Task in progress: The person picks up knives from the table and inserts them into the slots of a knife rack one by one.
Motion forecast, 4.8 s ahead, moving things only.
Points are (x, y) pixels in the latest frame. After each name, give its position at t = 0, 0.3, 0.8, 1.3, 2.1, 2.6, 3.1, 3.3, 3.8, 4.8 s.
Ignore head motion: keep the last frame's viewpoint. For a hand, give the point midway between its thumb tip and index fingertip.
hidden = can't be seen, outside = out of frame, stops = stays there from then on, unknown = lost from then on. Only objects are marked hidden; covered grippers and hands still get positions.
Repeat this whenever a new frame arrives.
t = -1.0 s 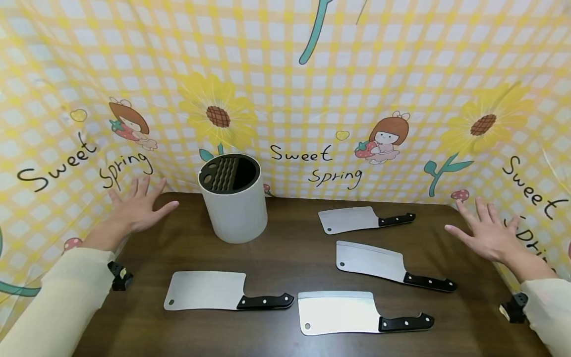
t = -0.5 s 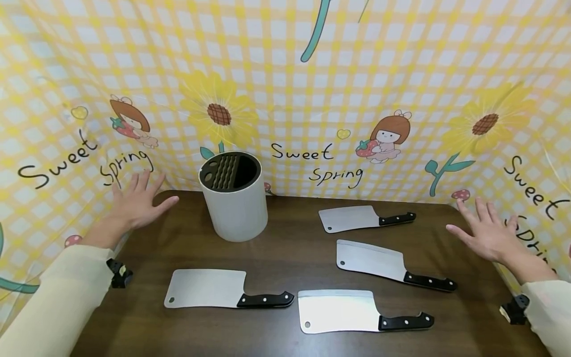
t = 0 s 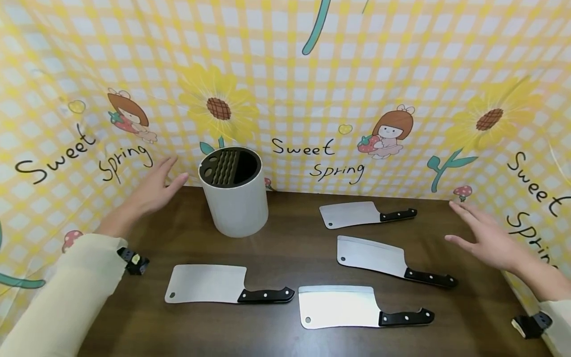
steel cleaver with black handle: (362, 309) (362, 309) (362, 309) (362, 309) (362, 309) (364, 307) (372, 295) (379, 289) (389, 281) (412, 235)
left hand: (176, 165) (188, 158) (198, 154) (200, 161) (199, 161) (200, 160) (200, 160) (200, 160) (200, 160) (192, 146)
right hand: (434, 217) (418, 230) (396, 264) (388, 295) (391, 316) (396, 314) (408, 290) (419, 275) (429, 255) (436, 192)

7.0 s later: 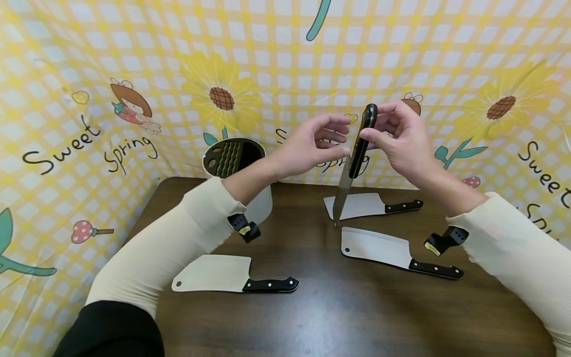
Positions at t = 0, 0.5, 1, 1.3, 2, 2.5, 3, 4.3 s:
steel cleaver with black handle: (351, 171) (344, 172) (340, 173) (332, 173) (320, 159) (305, 149) (283, 141) (227, 98)
left hand: (340, 136) (344, 139) (341, 142) (333, 142) (312, 125) (297, 113) (271, 101) (197, 45)
right hand: (352, 126) (344, 125) (340, 125) (348, 129) (376, 177) (397, 203) (409, 232) (419, 271)

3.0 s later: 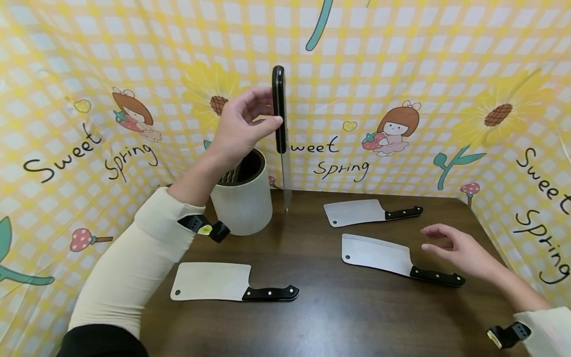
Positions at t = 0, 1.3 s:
steel cleaver with black handle: (283, 148) (228, 105)
left hand: (271, 109) (199, 55)
right hand: (410, 238) (420, 278)

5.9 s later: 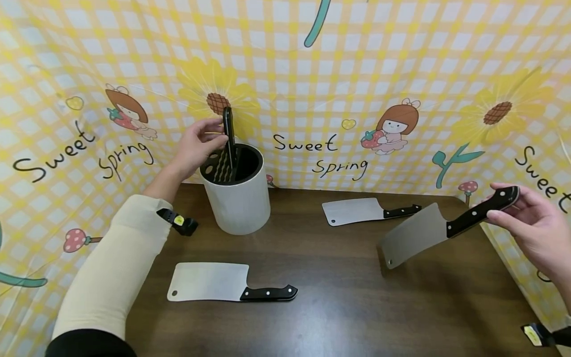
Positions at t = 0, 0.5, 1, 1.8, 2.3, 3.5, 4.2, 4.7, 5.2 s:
steel cleaver with black handle: (437, 227) (436, 211) (417, 202) (392, 194) (374, 189) (344, 187) (335, 189) (331, 191) (322, 188)
left hand: (216, 129) (213, 116) (237, 120) (274, 132) (300, 143) (340, 163) (335, 163) (330, 162) (317, 157)
right hand: (475, 201) (468, 177) (440, 164) (406, 153) (381, 149) (344, 144) (335, 146) (342, 144) (358, 167)

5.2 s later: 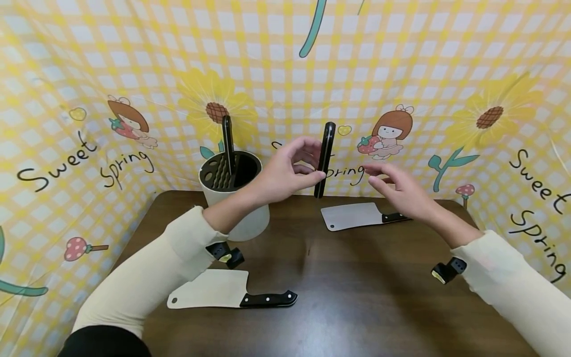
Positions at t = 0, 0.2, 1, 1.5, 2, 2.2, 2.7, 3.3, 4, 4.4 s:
steel cleaver with black handle: (319, 192) (312, 191) (284, 188) (259, 188) (236, 179) (227, 175) (201, 155) (188, 127) (191, 110) (192, 109)
left hand: (313, 162) (308, 158) (275, 153) (246, 154) (216, 142) (205, 137) (174, 112) (159, 83) (164, 68) (166, 69)
right hand: (355, 172) (362, 179) (381, 201) (395, 212) (397, 218) (397, 217) (394, 221) stops

